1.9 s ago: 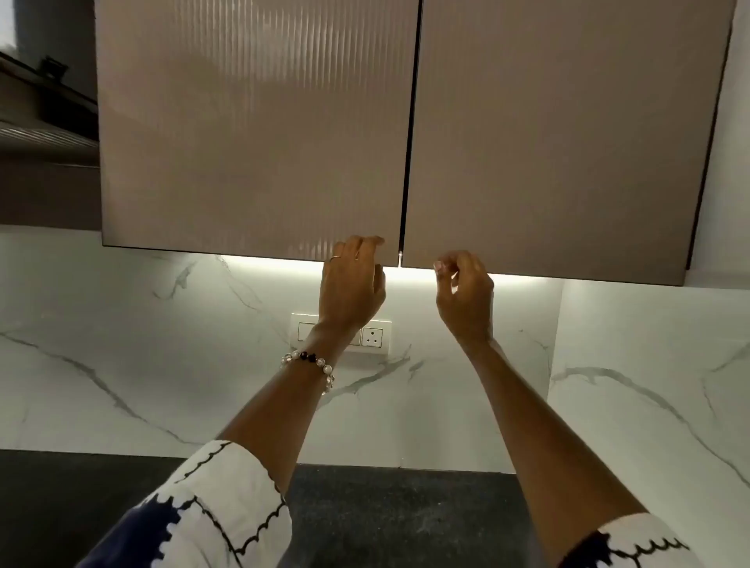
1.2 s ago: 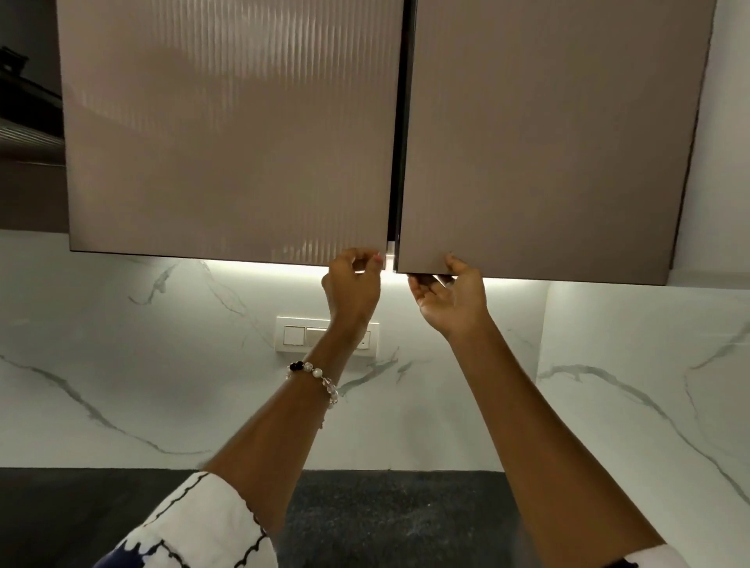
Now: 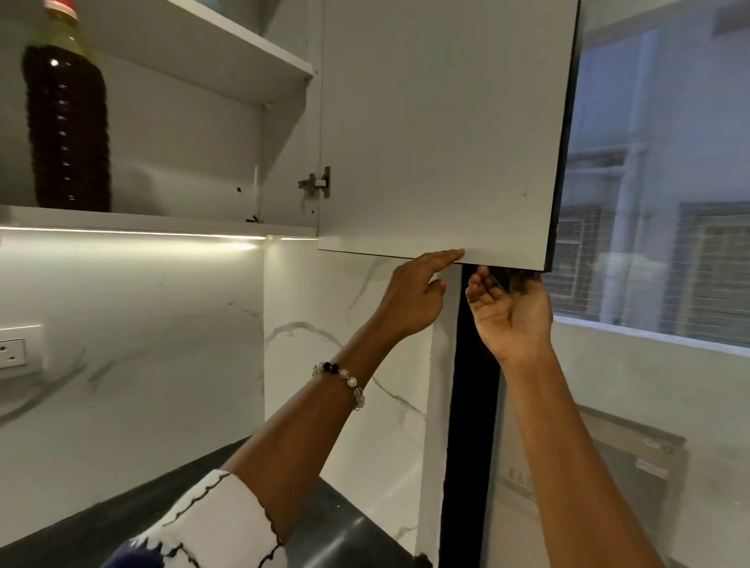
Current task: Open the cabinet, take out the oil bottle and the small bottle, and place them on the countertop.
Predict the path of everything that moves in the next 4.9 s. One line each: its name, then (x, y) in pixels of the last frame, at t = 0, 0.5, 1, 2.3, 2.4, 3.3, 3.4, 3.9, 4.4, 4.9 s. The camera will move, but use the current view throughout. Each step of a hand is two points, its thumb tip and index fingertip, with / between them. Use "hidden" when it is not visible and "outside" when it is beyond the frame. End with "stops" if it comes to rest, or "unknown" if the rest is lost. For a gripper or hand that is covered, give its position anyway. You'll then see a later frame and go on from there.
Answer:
brown cabinet door (right-hinged): (443, 129) (455, 141) stops
left hand: (437, 282)/(457, 249) (396, 278)/(409, 263) (28, 234)/(49, 226) unknown
right hand: (512, 259)/(493, 258) (458, 269)/(441, 267) (152, 257)/(128, 266) unknown

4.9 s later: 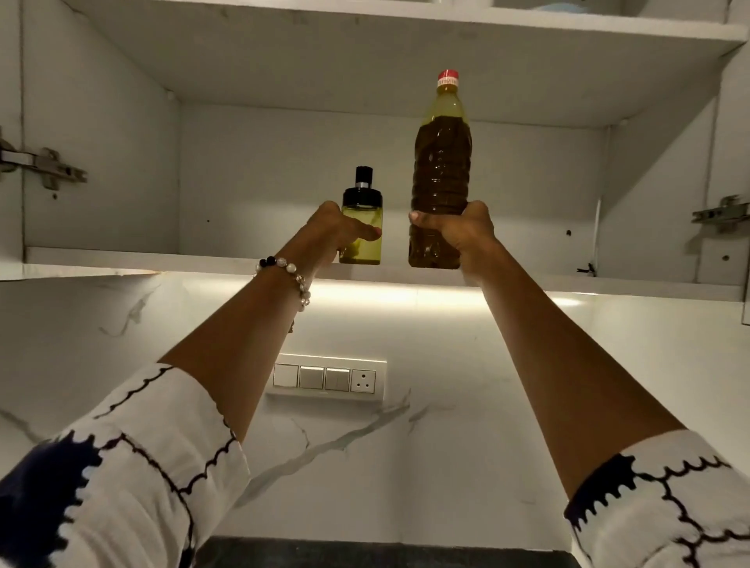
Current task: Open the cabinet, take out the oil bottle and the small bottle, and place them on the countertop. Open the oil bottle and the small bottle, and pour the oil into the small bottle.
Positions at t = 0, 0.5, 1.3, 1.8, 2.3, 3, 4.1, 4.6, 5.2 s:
large plastic oil bottle: (441, 179) (443, 172) (513, 343) outside outside outside outside stops
small glass bottle: (362, 231) (364, 229) (379, 476) outside outside outside outside stops
red bottle cap: (448, 75) (448, 61) (564, 179) (513, 534) outside outside outside outside outside
black dispenser lid: (363, 191) (364, 185) (378, 403) outside outside outside outside stops
left hand: (381, 230)/(350, 218) (390, 227)/(360, 218) (400, 493)/(389, 438) outside outside outside outside outside outside
right hand: (410, 211)/(443, 205) (407, 207)/(441, 194) (457, 429)/(515, 365) outside outside outside outside/(476, 561) outside/(457, 560) outside/(456, 557)

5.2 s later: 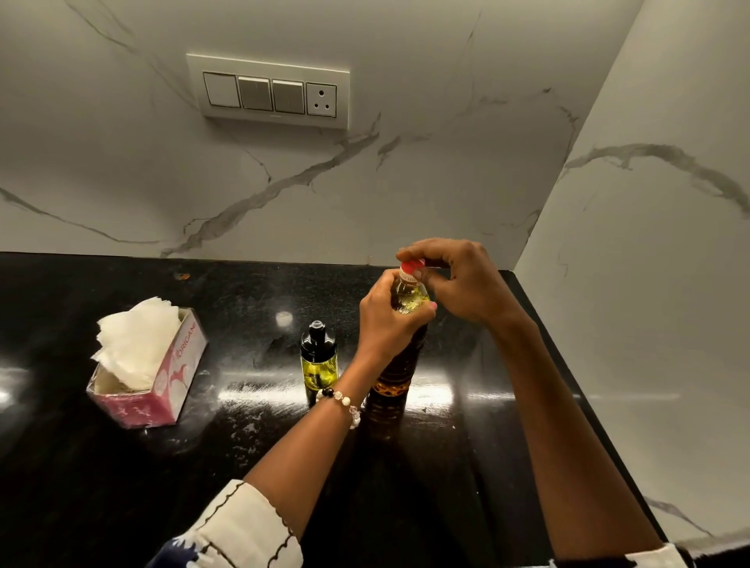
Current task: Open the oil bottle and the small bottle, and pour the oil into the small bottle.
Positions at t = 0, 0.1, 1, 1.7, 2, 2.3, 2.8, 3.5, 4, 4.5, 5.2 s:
red bottle cap: (412, 265) (413, 261) (411, 264) (412, 259) (412, 261) (412, 259) (413, 257) (412, 259) (412, 259) (413, 259) (450, 341)
left hand: (434, 304)/(416, 284) (434, 303)/(416, 281) (434, 302)/(416, 282) (435, 301)/(416, 279) (436, 300)/(415, 280) (436, 302)/(416, 278) (435, 301)/(415, 280) (436, 301)/(415, 277) (436, 300)/(415, 276) (434, 304)/(415, 280) (428, 342)/(382, 297)
right hand: (411, 271)/(402, 247) (403, 267)/(403, 234) (405, 270)/(403, 252) (402, 262)/(408, 243) (405, 265)/(411, 252) (395, 265)/(408, 245) (396, 260)/(406, 244) (394, 267)/(405, 248) (394, 267)/(409, 249) (391, 269)/(413, 247) (443, 350)/(452, 332)

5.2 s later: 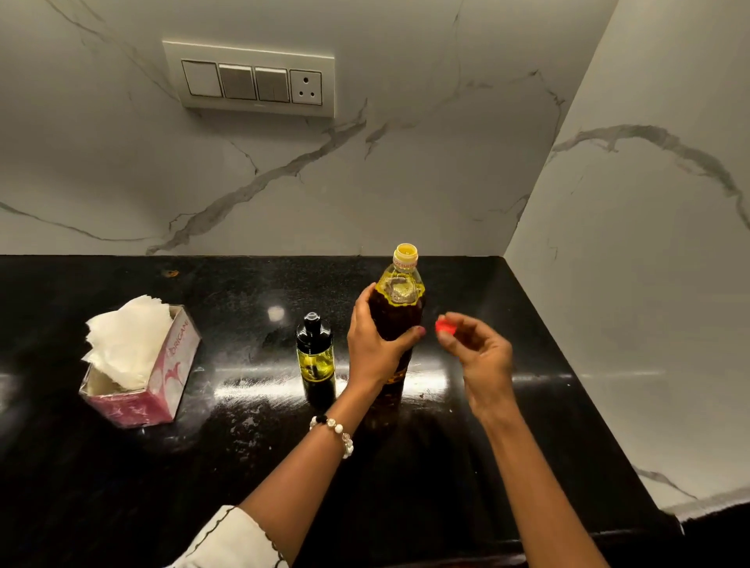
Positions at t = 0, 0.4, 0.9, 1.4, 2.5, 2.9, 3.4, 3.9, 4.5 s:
red bottle cap: (445, 327) (432, 397) stops
left hand: (423, 329)/(376, 286) (392, 364)/(365, 332) (324, 359)/(320, 355) (320, 364)/(302, 329) (326, 357)/(301, 327) stops
right hand: (439, 336)/(447, 318) (430, 407)/(427, 392) (374, 386)/(371, 381) (294, 342)/(319, 311) (290, 347)/(307, 294) (297, 347)/(305, 298) (294, 345)/(305, 294) (289, 346)/(305, 291) (287, 348)/(309, 300)

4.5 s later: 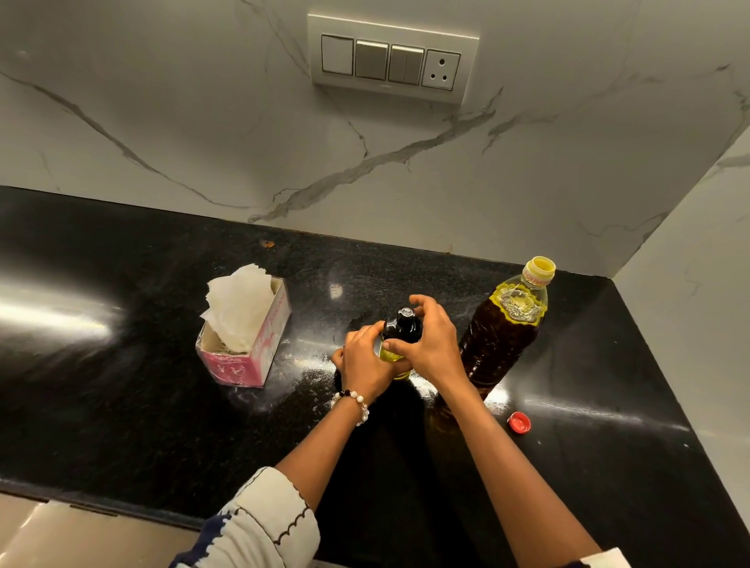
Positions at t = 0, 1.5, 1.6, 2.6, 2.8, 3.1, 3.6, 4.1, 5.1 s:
large plastic oil bottle: (502, 330) (502, 330) (502, 330) (502, 330) (499, 335) (502, 331) (489, 319) (488, 330) (491, 343)
small glass bottle: (395, 354) (394, 350) (394, 349) (394, 349) (395, 348) (394, 347) (394, 343) stops
black dispenser lid: (404, 324) (425, 414) (427, 416) (433, 419) stops
left hand: (410, 354)/(385, 321) (399, 367)/(377, 334) (397, 367)/(378, 336) (406, 365)/(376, 328) (411, 363)/(379, 325) (414, 359)/(381, 328) (416, 358)/(384, 327) (414, 352)/(387, 319) (413, 353)/(388, 320)
right hand: (382, 342)/(409, 296) (425, 391)/(427, 402) (428, 390)/(432, 402) (486, 393)/(514, 378) (478, 367)/(515, 320) (471, 341)/(511, 307) (463, 334)/(504, 289) (469, 351)/(482, 293) (480, 365)/(466, 306)

